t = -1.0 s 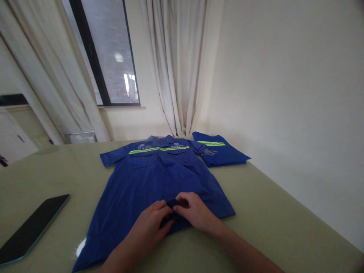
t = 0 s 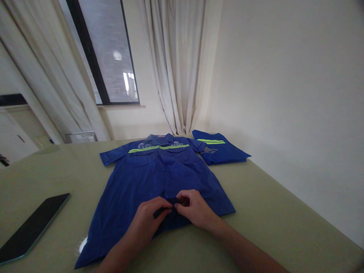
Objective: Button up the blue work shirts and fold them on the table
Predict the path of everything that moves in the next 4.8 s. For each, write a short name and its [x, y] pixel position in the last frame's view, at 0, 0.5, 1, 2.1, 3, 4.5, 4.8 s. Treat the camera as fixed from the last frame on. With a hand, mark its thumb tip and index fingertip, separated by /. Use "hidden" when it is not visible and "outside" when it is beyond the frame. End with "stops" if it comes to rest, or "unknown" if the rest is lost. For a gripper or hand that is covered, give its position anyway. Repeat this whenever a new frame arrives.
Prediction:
left hand: [169, 209]/[174, 208] [167, 206]/[172, 206] [168, 210]/[174, 211] [163, 209]/[171, 207] [172, 213]/[172, 216] [168, 204]/[164, 208] [174, 209]/[169, 220]
right hand: [176, 207]/[175, 207] [173, 201]/[173, 206] [172, 207]/[173, 207] [173, 204]/[171, 204] [172, 204]/[174, 206] [173, 197]/[176, 200] [176, 194]/[179, 197]

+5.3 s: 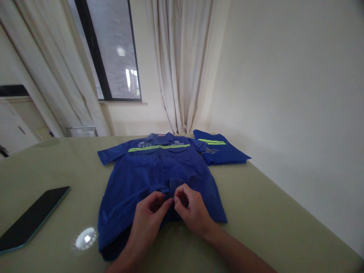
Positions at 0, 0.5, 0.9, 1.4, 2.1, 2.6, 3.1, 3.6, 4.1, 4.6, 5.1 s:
blue work shirt with reflective stripe: [162, 177] [162, 178] [163, 178] [163, 178] [162, 179] [162, 179] [164, 185] [164, 185] stops
left hand: [173, 198]/[170, 204] [173, 197]/[167, 205] [172, 199]/[167, 201] [169, 198]/[170, 196] [173, 201]/[169, 203] [169, 203]/[169, 208] [158, 223]/[163, 196] [158, 224]/[162, 222] [166, 200]/[172, 196] [166, 200]/[169, 200] [167, 198]/[169, 199]
right hand: [175, 200]/[175, 200] [175, 198]/[175, 200] [175, 197]/[176, 198] [174, 202]/[172, 202] [174, 195]/[175, 199] [171, 219]/[170, 196] [176, 217]/[182, 223] [179, 200]/[173, 190] [175, 203]/[172, 199] [172, 202]/[170, 197] [173, 196]/[171, 195]

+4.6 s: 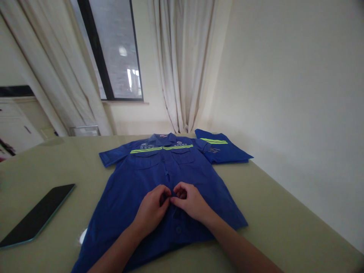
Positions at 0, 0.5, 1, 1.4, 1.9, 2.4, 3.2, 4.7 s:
blue work shirt with reflective stripe: [167, 186] [167, 186] [168, 186] [167, 186] [167, 186] [168, 188] [169, 196] [170, 194]
left hand: [168, 198]/[171, 198] [169, 196]/[172, 197] [168, 195]/[171, 197] [168, 194]/[168, 194] [171, 193]/[168, 191] [171, 196]/[173, 201] [169, 210]/[169, 192] [170, 182]/[170, 179]
right hand: [174, 200]/[172, 195] [175, 194]/[174, 193] [174, 195]/[169, 192] [174, 193]/[170, 190] [173, 198]/[171, 193] [178, 193]/[175, 189] [175, 184]/[173, 181] [175, 184]/[173, 185]

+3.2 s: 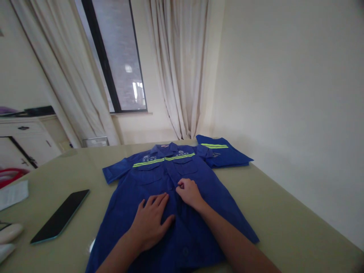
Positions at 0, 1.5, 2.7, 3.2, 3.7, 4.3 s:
blue work shirt with reflective stripe: [172, 199] [173, 197] [171, 209] [175, 206] stops
left hand: [172, 211]/[172, 195] [173, 186]/[172, 183] [167, 209]/[171, 193] [171, 186]/[172, 186] [172, 184]/[174, 185] [173, 182]/[175, 185]
right hand: [178, 187]/[175, 185] [177, 188]/[176, 188] [169, 189]/[175, 186] [181, 183]/[178, 183] [178, 182]/[177, 183] [177, 183]/[175, 183]

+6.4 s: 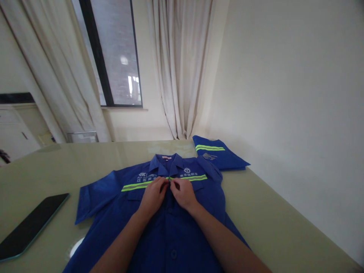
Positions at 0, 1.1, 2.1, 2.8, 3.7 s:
blue work shirt with reflective stripe: [171, 227] [172, 226] [166, 218] [164, 223] [164, 225]
left hand: [167, 184]/[169, 185] [166, 184]/[167, 186] [168, 186]/[167, 176] unknown
right hand: [172, 183]/[170, 189] [174, 179]/[170, 182] [213, 168]/[217, 161] [188, 184]/[189, 173] [186, 184]/[190, 174]

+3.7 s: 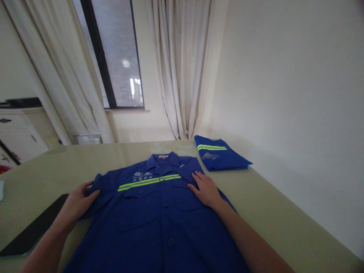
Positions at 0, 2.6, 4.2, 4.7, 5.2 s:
blue work shirt with reflective stripe: [167, 224] [178, 235] [171, 205] [201, 195] [195, 193]
right hand: [188, 184]/[192, 174] [249, 205]/[247, 204] [161, 195]/[158, 186] unknown

